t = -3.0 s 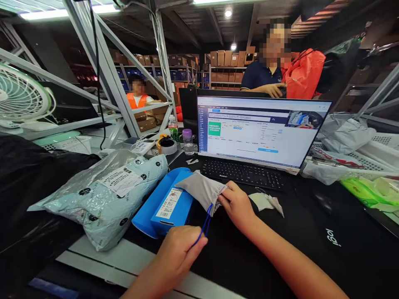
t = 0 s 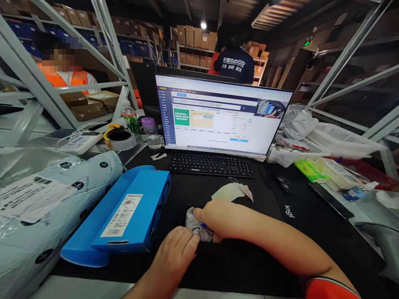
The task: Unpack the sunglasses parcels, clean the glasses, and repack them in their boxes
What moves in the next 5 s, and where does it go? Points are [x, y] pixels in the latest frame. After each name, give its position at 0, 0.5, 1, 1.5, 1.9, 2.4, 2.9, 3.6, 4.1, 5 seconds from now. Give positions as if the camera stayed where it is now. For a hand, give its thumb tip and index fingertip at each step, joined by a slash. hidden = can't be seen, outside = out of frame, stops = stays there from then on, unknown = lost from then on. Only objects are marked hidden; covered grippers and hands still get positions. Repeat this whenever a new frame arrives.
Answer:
gray pouch with blue drawstring: [196, 225] [198, 233] [196, 228] [198, 233] [203, 224] [210, 219] stops
black glasses case: [204, 238] [198, 245] [200, 241] [201, 241] [205, 233] [208, 226] [209, 229] stops
small clear packet with pink card: [247, 192] [247, 192] [247, 192] [247, 192] [247, 192] [247, 190] [239, 194] [217, 210] [203, 213] [225, 223]
left hand: [188, 243]/[198, 239] [180, 244]/[189, 236] [188, 243]/[189, 235] [191, 246]/[191, 239] [195, 243]/[192, 234] [195, 244]/[191, 232] [193, 244]/[194, 240] [187, 253]/[193, 233] [194, 210]/[196, 213] [195, 231]/[190, 210]

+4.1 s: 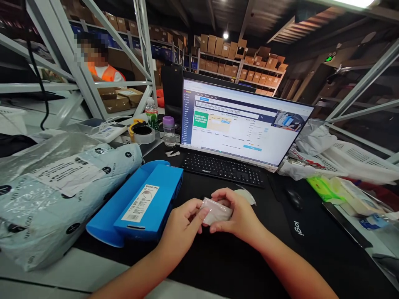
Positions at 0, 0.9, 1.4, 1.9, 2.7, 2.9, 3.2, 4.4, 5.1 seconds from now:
small clear packet with pink card: [216, 213] [235, 226] [216, 245] [226, 218] hidden hidden hidden hidden hidden
thin white string loop: [243, 186] [243, 186] [243, 186] [243, 186] [243, 186] [243, 186] [243, 186] [250, 178] hidden
left hand: [209, 208]/[209, 212] [204, 229]/[201, 209] [205, 233]/[209, 211] [211, 231]/[212, 210] [207, 238]/[207, 219] [202, 237]/[203, 223] [206, 231]/[206, 221] [206, 233]/[209, 215] [202, 236]/[205, 221]
right hand: [207, 234]/[211, 200] [246, 231]/[244, 232] [227, 249]/[225, 249] [239, 224]/[233, 223] [230, 214]/[232, 215] [229, 215]/[228, 214] [226, 215]/[225, 214] [261, 194]/[259, 197] [240, 211]/[231, 209]

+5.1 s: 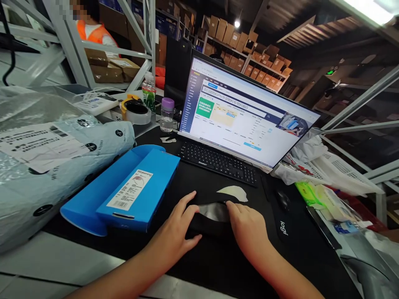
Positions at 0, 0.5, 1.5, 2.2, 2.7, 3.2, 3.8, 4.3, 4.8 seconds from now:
gray pouch with blue drawstring: [214, 212] [214, 212] [224, 211] [237, 184] [253, 186] stops
black glasses case: [213, 219] [212, 221] [227, 219] [236, 190] [250, 190] stops
yellow sunglasses lens: [233, 194] [233, 194] [233, 194] [246, 181] [237, 191] [214, 198] [223, 215] [237, 198] [261, 186]
translucent white lens sleeve: [233, 194] [233, 194] [233, 194] [247, 182] [239, 192] [216, 198] [225, 216] [238, 198] [229, 184]
left hand: [194, 230]/[200, 215] [194, 229]/[197, 219] [192, 222]/[187, 222] [206, 193]/[198, 195] [213, 208]/[211, 173] [210, 203]/[210, 191] [213, 210]/[223, 199] [208, 195]/[207, 178] [209, 188]/[201, 188]
right hand: [237, 209]/[228, 206] [238, 212]/[229, 207] [238, 209]/[231, 200] [272, 181]/[262, 171] [259, 197]/[257, 188] [264, 197]/[262, 184] [240, 232]/[237, 208] [254, 209]/[252, 190] [280, 201]/[286, 181]

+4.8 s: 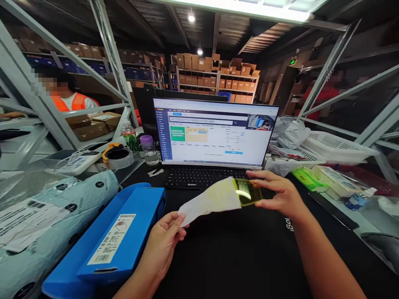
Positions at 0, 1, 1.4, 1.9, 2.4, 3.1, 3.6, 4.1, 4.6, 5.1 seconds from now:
yellow sunglasses lens: [236, 194] [231, 191] [230, 187] [227, 190] [220, 218] [209, 215] [202, 211] [194, 212] [178, 216] [172, 212]
translucent white lens sleeve: [211, 200] [243, 285] [212, 236] [192, 236] [194, 241] stops
white cleaning cloth: hidden hidden hidden hidden hidden [277, 166] [274, 160] [276, 174] [201, 227] [195, 219]
left hand: [187, 212]/[184, 213] [230, 298]/[245, 264] [201, 249]/[206, 252] [170, 240]/[177, 240] [207, 227]/[205, 202] [199, 219]/[204, 204] [193, 216]/[195, 202] [185, 219]/[187, 203] [171, 221]/[171, 207] [164, 220]/[161, 208]
right hand: [255, 203]/[251, 182] [246, 201]/[242, 182] [247, 197]/[244, 180] [243, 202]/[239, 183] [240, 233]/[229, 206] [275, 169]/[280, 165] [275, 165]/[278, 160] [287, 161]/[282, 167] [213, 218]/[203, 205] [196, 223]/[198, 208]

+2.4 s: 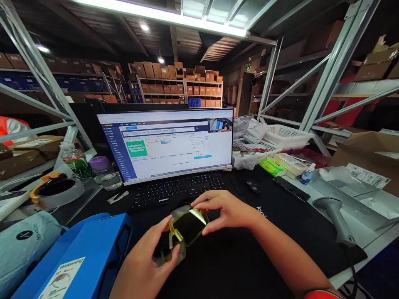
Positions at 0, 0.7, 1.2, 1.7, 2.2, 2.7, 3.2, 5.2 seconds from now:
yellow sunglasses lens: [183, 230] [175, 231] [163, 229] [156, 233] [135, 242] [127, 241] [132, 256] [142, 266]
white cleaning cloth: hidden [241, 163] [240, 157] [240, 170] [156, 249] [147, 243] [148, 247] [168, 253]
left hand: [174, 244]/[170, 217] [163, 238]/[168, 220] [153, 239]/[155, 222] [144, 245]/[145, 226] [123, 254]/[122, 238] [114, 256]/[110, 242] [134, 267]/[124, 244] [129, 269]/[144, 244]
right hand: [202, 240]/[190, 215] [239, 166]/[243, 161] [241, 161]/[243, 156] [245, 157]/[243, 163] [166, 234]/[159, 224] [146, 247]/[153, 229] [147, 228]/[173, 228] [161, 269]/[194, 232]

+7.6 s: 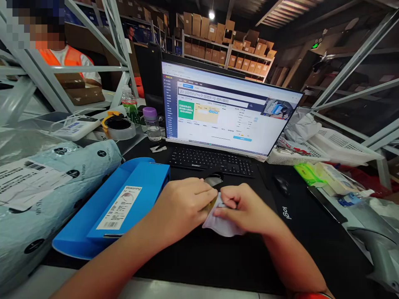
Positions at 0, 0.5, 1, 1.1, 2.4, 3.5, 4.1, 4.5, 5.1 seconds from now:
yellow sunglasses lens: [212, 206] [221, 210] [223, 200] [210, 189] [222, 179] [233, 157] [222, 171] [229, 170] [241, 176]
white cleaning cloth: [223, 218] [247, 222] [261, 211] [268, 192] [221, 191] [228, 192] [229, 192] [240, 194] [241, 220]
left hand: [213, 197]/[217, 199] [218, 198]/[220, 196] [206, 190]/[211, 183] [196, 183]/[202, 174] [204, 184]/[207, 171] [191, 182]/[199, 162] [215, 193]/[218, 185] [220, 197]/[227, 186] [216, 201]/[231, 190]
right hand: [213, 212]/[238, 208] [232, 229]/[254, 210] [259, 216]/[275, 192] [265, 191]/[282, 180] [232, 181]/[240, 200] [237, 172]/[254, 190] [221, 197]/[239, 217] [241, 188]/[256, 215] [241, 189]/[270, 210]

